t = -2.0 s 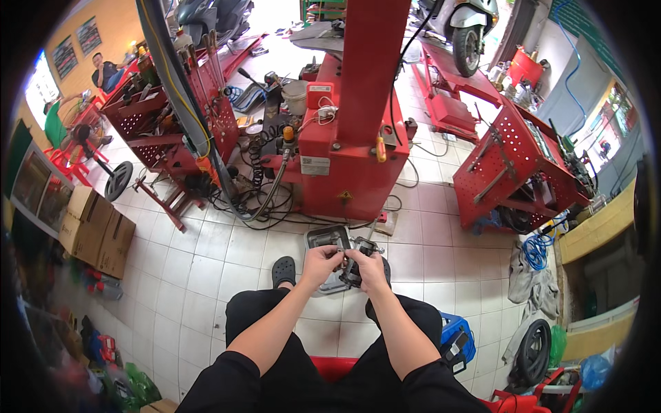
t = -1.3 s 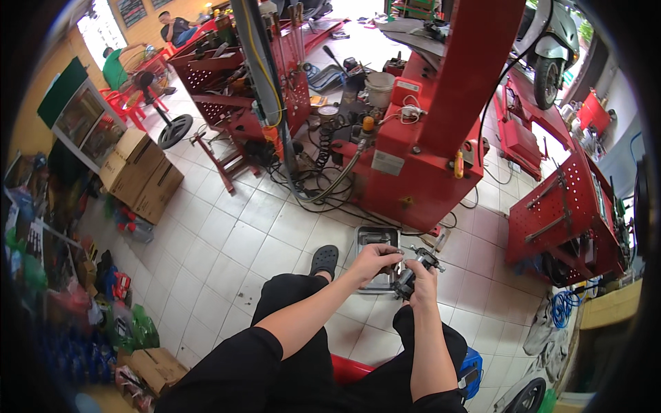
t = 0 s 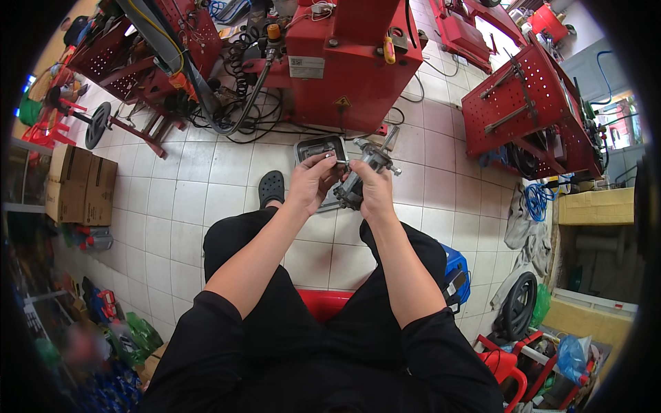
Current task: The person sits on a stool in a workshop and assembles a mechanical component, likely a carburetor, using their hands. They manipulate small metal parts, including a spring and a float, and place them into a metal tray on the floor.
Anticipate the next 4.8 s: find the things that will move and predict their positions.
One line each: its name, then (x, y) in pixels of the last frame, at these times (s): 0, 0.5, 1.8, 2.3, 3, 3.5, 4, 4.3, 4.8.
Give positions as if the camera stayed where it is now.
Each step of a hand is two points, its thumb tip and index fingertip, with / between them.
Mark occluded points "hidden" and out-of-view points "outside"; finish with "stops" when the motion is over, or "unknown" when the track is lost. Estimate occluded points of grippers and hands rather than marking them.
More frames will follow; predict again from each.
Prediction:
grey metal carburetor-like assembly with shaft: (364, 173) (368, 167) (369, 170) (362, 179) (332, 178) (332, 183) stops
small metal lever fitting: (334, 161) (337, 166) (333, 160) (322, 151) (306, 146) (306, 148) (312, 147) (322, 148) (323, 149)
thin metal bolt: (342, 162) hidden hidden hidden hidden hidden hidden (330, 151) (333, 153)
left hand: (331, 159)/(331, 155) (333, 163)/(334, 159) (324, 155)/(324, 152) (313, 147)/(314, 146) (294, 142)/(297, 140) (298, 143)/(300, 141) (307, 145)/(309, 143) (319, 146)/(319, 143) (320, 149)/(320, 145)
right hand: (353, 163)/(353, 161) (346, 167)/(353, 157) (348, 169)/(355, 161) (348, 177)/(366, 170) (329, 198)/(342, 186) (332, 203)/(342, 197) (335, 160)/(339, 161) (331, 154)/(342, 143) (340, 158)/(343, 148)

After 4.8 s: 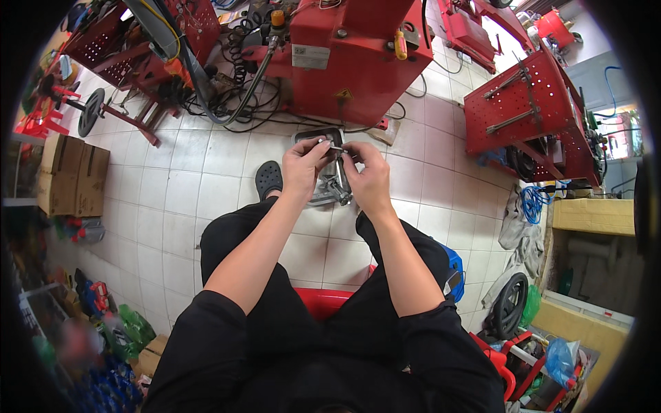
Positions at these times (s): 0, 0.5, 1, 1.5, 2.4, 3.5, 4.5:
left hand: (324, 144)/(324, 139) (322, 141)/(323, 139) (324, 142)/(323, 139) (323, 142)/(322, 138) (325, 143)/(324, 140) (316, 145)/(323, 144) (328, 146)/(332, 159)
right hand: (346, 155)/(349, 144) (340, 153)/(345, 144) (339, 154)/(347, 148) (341, 155)/(346, 148) (338, 155)/(348, 153) (352, 153)/(356, 147) (343, 160)/(349, 161)

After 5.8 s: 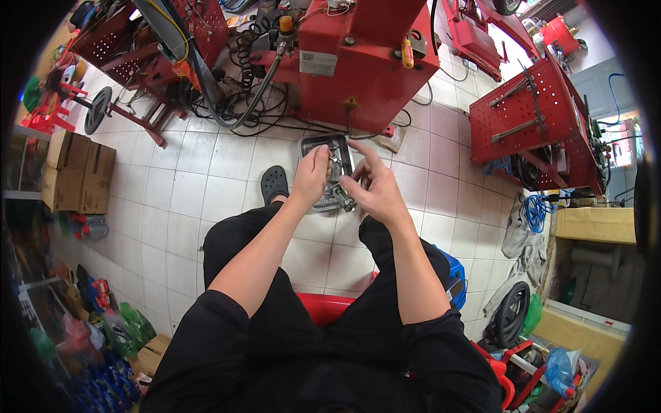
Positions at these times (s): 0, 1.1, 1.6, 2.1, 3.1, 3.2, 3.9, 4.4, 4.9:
thin metal bolt: hidden (361, 151) (357, 160) (360, 157) (359, 156) (359, 156) (364, 149) (363, 150) (355, 165)
left hand: (323, 147)/(331, 159) (332, 163)/(342, 166) (337, 164)/(346, 173) (343, 169)/(334, 178) (350, 175)/(349, 166) (351, 176)/(349, 167) (345, 170)/(340, 166) (343, 169)/(349, 152) (347, 162)/(351, 167)
right hand: (340, 185)/(342, 173) (370, 155)/(366, 167) (366, 159)/(362, 168) (369, 158)/(364, 167) (368, 156)/(363, 164) (368, 156)/(362, 164) (373, 153)/(367, 161) (371, 154)/(366, 161) (363, 163)/(362, 168)

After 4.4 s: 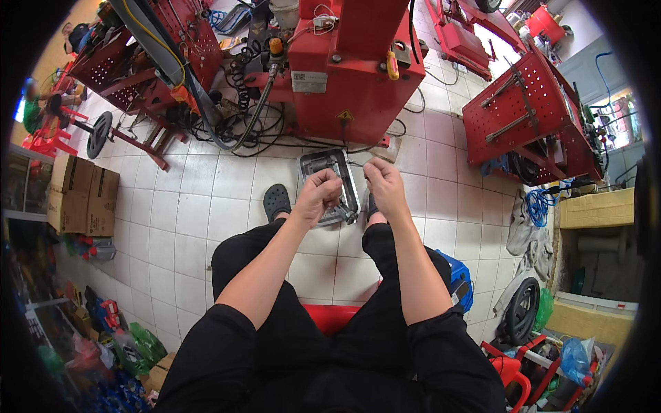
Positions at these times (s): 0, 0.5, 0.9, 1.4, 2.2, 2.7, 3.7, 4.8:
grey metal carburetor-like assembly with shaft: (343, 205) (343, 205) (343, 205) (343, 201) (343, 179) (375, 194) (349, 191) (344, 196)
small metal lever fitting: hidden hidden hidden (295, 167) (308, 170) (334, 182) (327, 181) (326, 180)
thin metal bolt: (356, 163) (350, 178) hidden hidden hidden hidden hidden hidden
left hand: (338, 182)/(344, 166) (343, 175)/(346, 180) (304, 167)/(311, 175) (302, 171)/(304, 172) (316, 175)/(320, 175) (341, 192)/(340, 189) (337, 183)/(319, 181) (337, 183)/(320, 179)
right hand: (364, 166)/(360, 173) (357, 175)/(358, 180) (374, 166)/(368, 179) (341, 217)/(348, 210) (347, 176)/(346, 182) (379, 182)/(375, 189) (351, 183)/(349, 191) (343, 186)/(346, 193)

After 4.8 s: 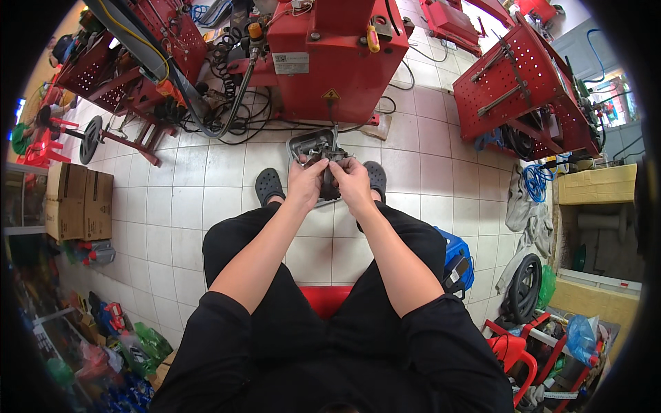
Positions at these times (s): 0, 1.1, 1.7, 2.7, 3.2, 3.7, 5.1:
grey metal carburetor-like assembly with shaft: (332, 171) (337, 181) (318, 168) (332, 157) (332, 156) (328, 163) (329, 167)
left hand: (324, 160)/(307, 157) (350, 179)/(341, 168) (312, 155)/(294, 149) (325, 158)/(308, 148) (329, 157)/(328, 157) (322, 156)/(324, 157) (323, 158)/(327, 158)
right hand: (331, 163)/(335, 169) (328, 161)/(334, 161) (324, 165)/(327, 167) (338, 155)/(338, 156) (340, 152)/(339, 154) (333, 157)/(332, 161) (336, 160)/(331, 163)

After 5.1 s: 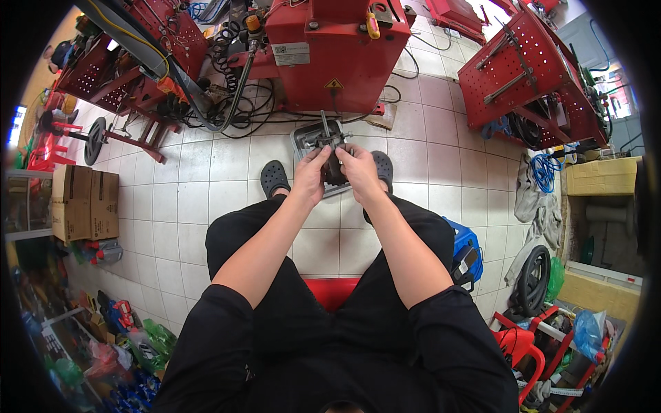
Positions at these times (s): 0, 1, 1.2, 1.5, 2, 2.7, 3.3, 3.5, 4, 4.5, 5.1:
right hand: (339, 149)/(335, 153) (338, 150)/(334, 153) (338, 150)/(335, 153) (339, 150)/(337, 153) (337, 148)/(337, 148) (339, 148)/(340, 140) (340, 147)/(347, 145) (338, 149)/(341, 143) (336, 150)/(350, 152) stops

